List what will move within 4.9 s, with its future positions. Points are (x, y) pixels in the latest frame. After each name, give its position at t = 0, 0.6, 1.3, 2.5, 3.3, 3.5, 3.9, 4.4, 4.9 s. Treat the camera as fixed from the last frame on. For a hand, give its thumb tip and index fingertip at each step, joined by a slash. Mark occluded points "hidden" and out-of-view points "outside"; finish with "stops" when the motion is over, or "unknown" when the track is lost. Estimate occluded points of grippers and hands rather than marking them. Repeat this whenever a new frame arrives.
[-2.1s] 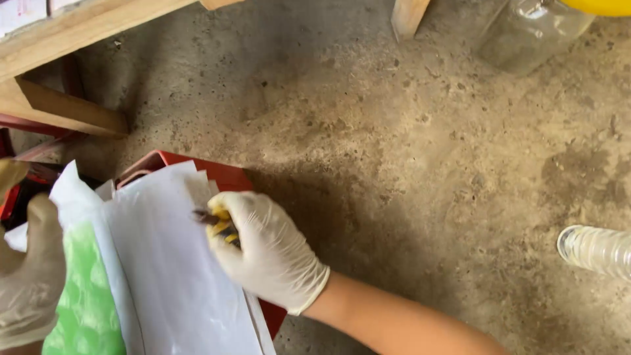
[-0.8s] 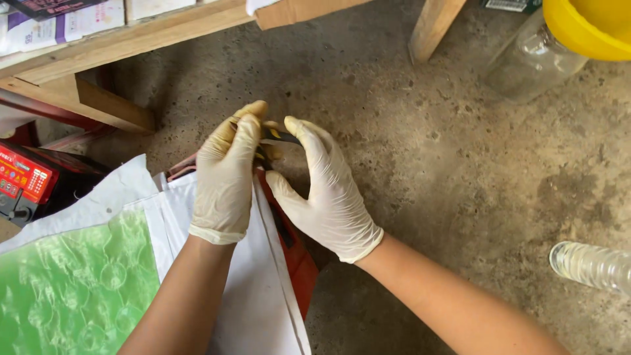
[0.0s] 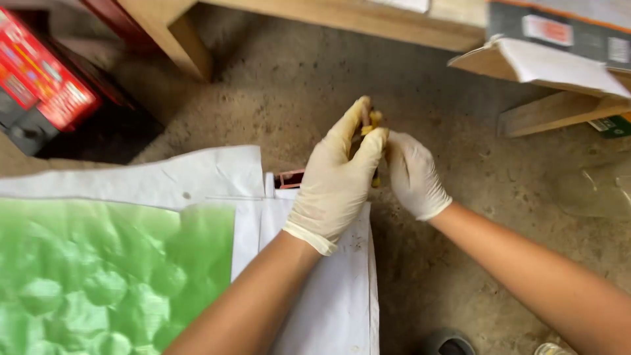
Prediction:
yellow and black cutting pliers: (369, 133) (325, 101) (336, 104) (328, 113) (336, 117) (337, 117) (335, 112) (336, 112) (327, 110)
left hand: (378, 131)/(366, 100) (337, 98)/(330, 71) (345, 100)/(339, 80) (337, 117)/(337, 78) (344, 120)/(353, 81) (347, 120)/(356, 82) (347, 116)/(356, 78) (347, 113)/(355, 78) (333, 102)/(345, 72)
right hand: (390, 144)/(375, 134) (361, 41)/(375, 31) (352, 61)/(358, 55) (355, 96)/(357, 76) outside outside outside outside (405, 23)/outside

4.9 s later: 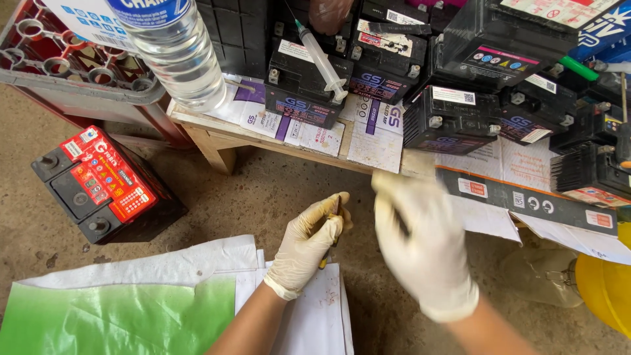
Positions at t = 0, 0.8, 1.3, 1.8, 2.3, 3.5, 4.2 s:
yellow and black cutting pliers: (333, 223) (168, 284) outside (161, 311) (243, 277) outside outside
red crate covered with green and white sheets: (192, 316) (198, 349) (202, 350) (301, 336) (341, 328) (357, 319) (357, 319)
left hand: (339, 221)/(345, 197) (187, 295)/(187, 251) (21, 335)/(37, 337) (177, 296)/(165, 287) (260, 279)/(247, 262) outside outside
right hand: (384, 199)/(378, 179) (307, 331)/(316, 282) (314, 333)/(323, 297) (410, 329)/(395, 311) outside/(449, 286) unknown

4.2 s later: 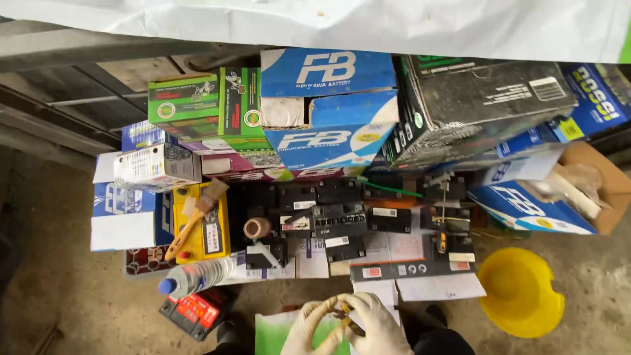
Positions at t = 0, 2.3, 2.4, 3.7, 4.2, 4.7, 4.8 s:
yellow and black cutting pliers: (345, 316) (386, 250) (381, 251) (372, 277) (383, 267) (395, 276) (396, 277)
right hand: (350, 330)/(342, 297) (376, 244)/(388, 229) (373, 246)/(389, 234) (373, 276)/(374, 262) (381, 265)/(383, 250) (391, 277)/(394, 258) (390, 279)/(393, 259)

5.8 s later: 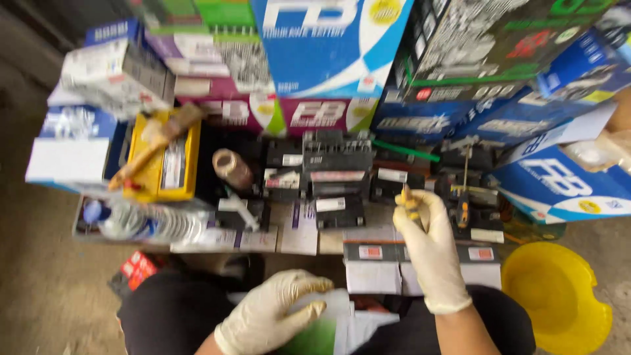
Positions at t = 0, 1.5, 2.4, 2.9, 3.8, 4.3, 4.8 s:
yellow and black cutting pliers: (409, 205) (360, 110) (351, 127) (356, 133) (348, 131) stops
left hand: (322, 308)/(330, 285) (294, 102)/(304, 92) (327, 160)/(322, 116) (329, 163)/(326, 121) stops
right hand: (399, 212)/(403, 196) (366, 118)/(351, 87) (356, 141)/(359, 107) (354, 139)/(360, 116) (342, 128)/(353, 118) (343, 129)/(350, 119) (347, 125)/(349, 118)

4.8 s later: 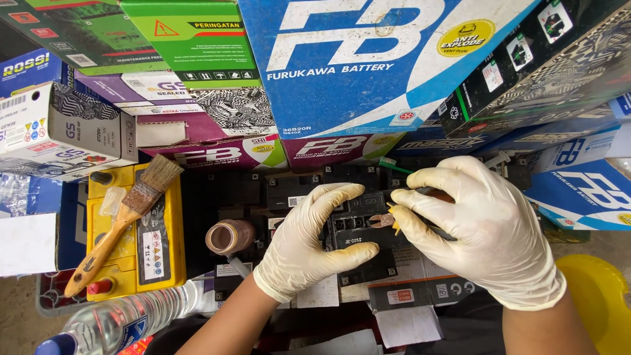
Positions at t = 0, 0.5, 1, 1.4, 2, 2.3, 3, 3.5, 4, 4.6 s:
yellow and black cutting pliers: (396, 218) (393, 217) (395, 216) (392, 214) (392, 211) (385, 208) (376, 203) (380, 197) stops
small black rubber cap: hidden hidden hidden hidden (367, 214) (358, 210) (350, 204) (313, 192) hidden hidden
left hand: (373, 250)/(359, 188) (373, 251)/(359, 188) (372, 250)/(355, 184) (372, 251)/(355, 183) (373, 251)/(354, 194) (358, 234)/(349, 207) (349, 213)/(346, 207) (308, 191)/(308, 189) (315, 218)/(303, 223) (314, 223)/(307, 225)
right hand: (395, 205)/(397, 193) (391, 204)/(395, 195) (391, 208)/(398, 194) (386, 207)/(396, 196) (389, 208)/(396, 194) (384, 199)/(385, 190) (382, 189)/(381, 184) (388, 182)/(385, 177) (391, 180)/(384, 174) (393, 180)/(384, 173)

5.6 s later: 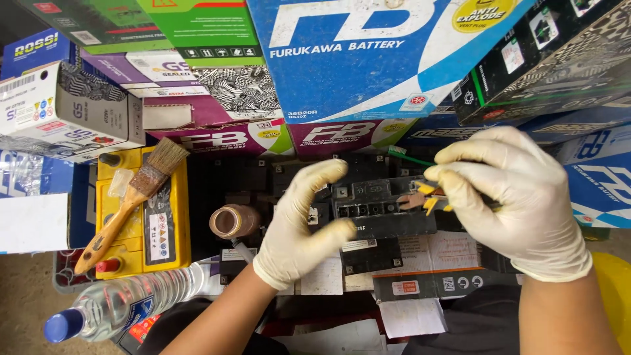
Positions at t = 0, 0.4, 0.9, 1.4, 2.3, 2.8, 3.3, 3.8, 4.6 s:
yellow and black cutting pliers: (430, 198) (423, 202) (416, 203) (423, 200) (416, 201) (413, 201) (387, 204) (385, 203) (391, 201)
small black rubber cap: hidden hidden hidden hidden (388, 203) (380, 203) (357, 209) hidden hidden
left hand: (352, 225)/(342, 170) (380, 250)/(358, 175) (382, 251)/(364, 178) (382, 251)/(363, 178) (381, 245)/(377, 207) (372, 239)/(370, 208) (361, 215)/(349, 211) (261, 185)/(271, 183) (311, 212)/(304, 217)
right hand: (444, 168)/(431, 170) (427, 183)/(434, 181) (421, 176)/(424, 182) (428, 185)/(428, 177) (426, 188)/(423, 181) (431, 173)/(423, 174) (408, 174)/(391, 178) (408, 175)/(388, 180) (415, 174)/(394, 179)

